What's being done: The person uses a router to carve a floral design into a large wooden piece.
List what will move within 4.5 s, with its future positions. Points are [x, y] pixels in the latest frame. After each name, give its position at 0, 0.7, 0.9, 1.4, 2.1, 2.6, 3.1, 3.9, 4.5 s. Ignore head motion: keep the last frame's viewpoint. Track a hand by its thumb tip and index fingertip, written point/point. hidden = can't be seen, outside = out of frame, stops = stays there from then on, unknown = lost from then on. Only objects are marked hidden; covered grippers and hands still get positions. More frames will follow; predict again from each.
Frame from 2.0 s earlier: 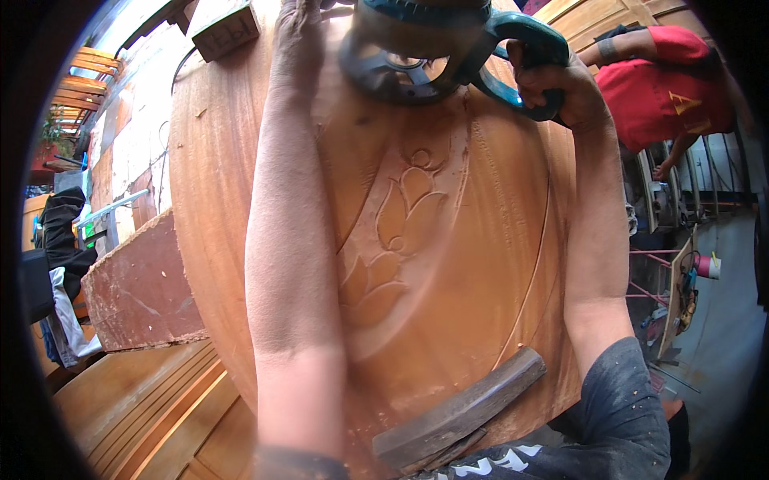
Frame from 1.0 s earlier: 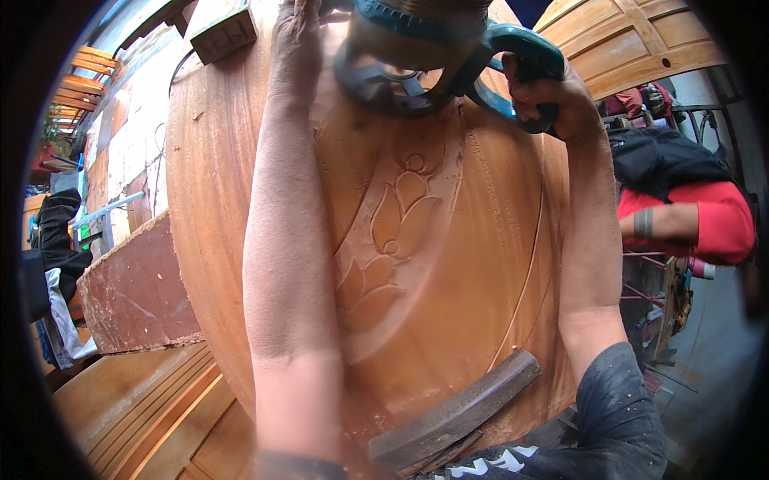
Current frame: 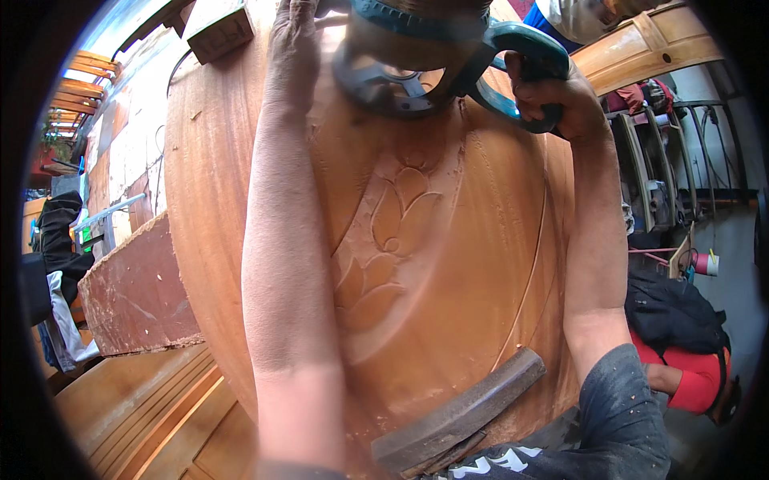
left hand: outside outside outside outside [295, 1]/outside [294, 5]/outside [299, 7]/outside [294, 9]/outside [292, 13]/outside
right hand: [525, 93]/[505, 66] [528, 101]/[502, 68] [526, 100]/[504, 69] [525, 100]/[512, 79] [528, 107]/[514, 83] [533, 113]/[508, 77] [537, 116]/[511, 82] [537, 119]/[520, 90] [540, 124]/[518, 89]

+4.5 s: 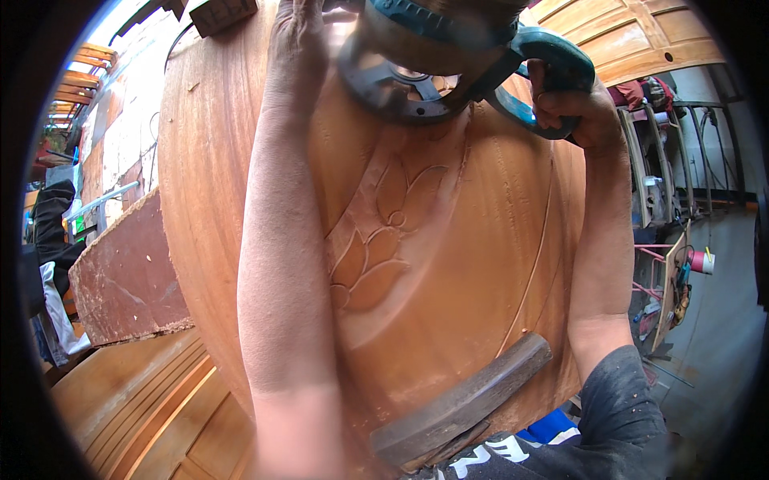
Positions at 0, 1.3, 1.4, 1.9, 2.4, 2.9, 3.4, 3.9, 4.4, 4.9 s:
right hand: [549, 103]/[525, 68] [560, 105]/[533, 64] [558, 105]/[531, 65] [561, 105]/[540, 76] [553, 106]/[527, 70] [548, 112]/[521, 56] [554, 114]/[520, 53] [548, 113]/[515, 51] [545, 107]/[518, 66] [545, 113]/[516, 58]

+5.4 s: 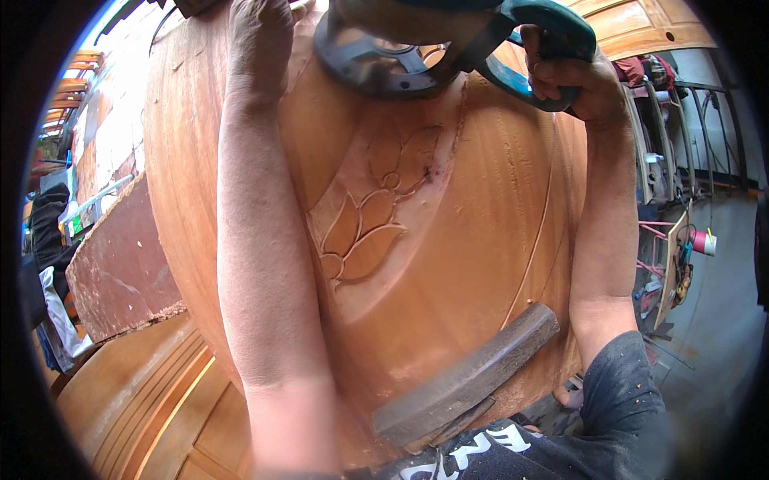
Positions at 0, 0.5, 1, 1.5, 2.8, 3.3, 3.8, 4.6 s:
right hand: [548, 76]/[512, 13] [548, 78]/[512, 12] [548, 77]/[516, 27] [549, 81]/[517, 37] [549, 93]/[511, 26] [546, 95]/[513, 32] [546, 99]/[513, 35] [546, 108]/[514, 39]

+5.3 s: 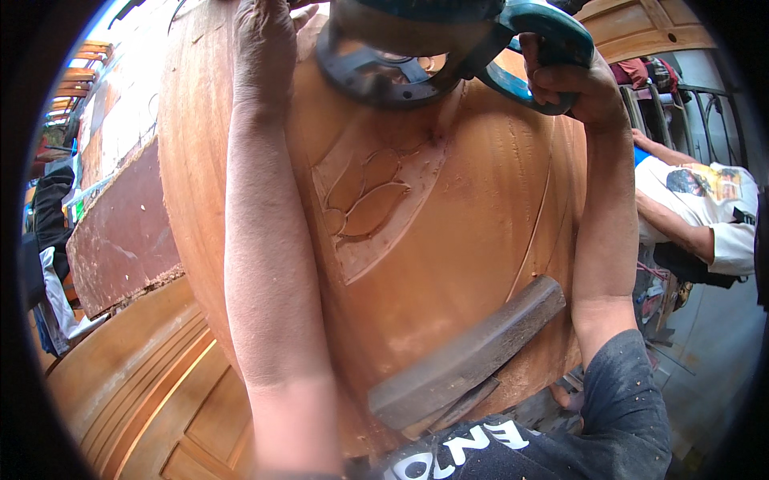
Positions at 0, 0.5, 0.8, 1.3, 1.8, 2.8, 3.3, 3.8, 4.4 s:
right hand: [546, 81]/[518, 32] [547, 80]/[521, 42] [548, 82]/[521, 45] [548, 84]/[524, 50] [551, 87]/[524, 50] [555, 90]/[528, 49] [557, 94]/[531, 54] [558, 95]/[534, 52] [559, 101]/[522, 37]

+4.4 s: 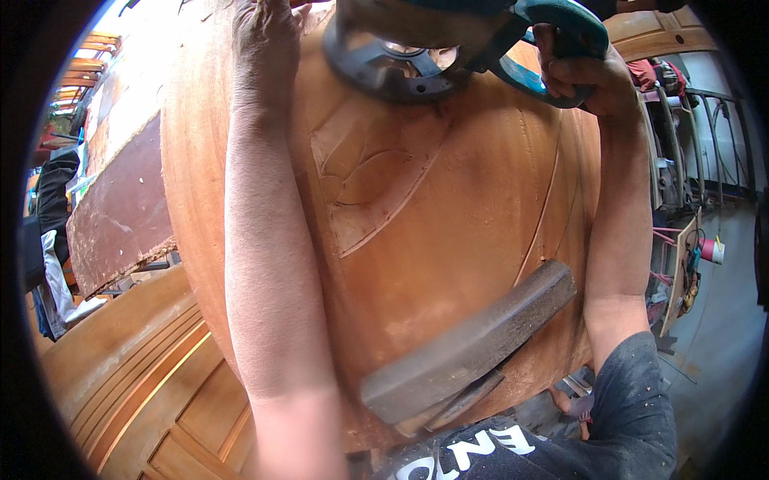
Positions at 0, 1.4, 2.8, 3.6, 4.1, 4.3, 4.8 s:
right hand: [566, 75]/[527, 13] [561, 77]/[538, 44] [556, 78]/[521, 15] [551, 78]/[530, 48] [551, 84]/[529, 56] [552, 84]/[529, 54] [555, 89]/[533, 57]

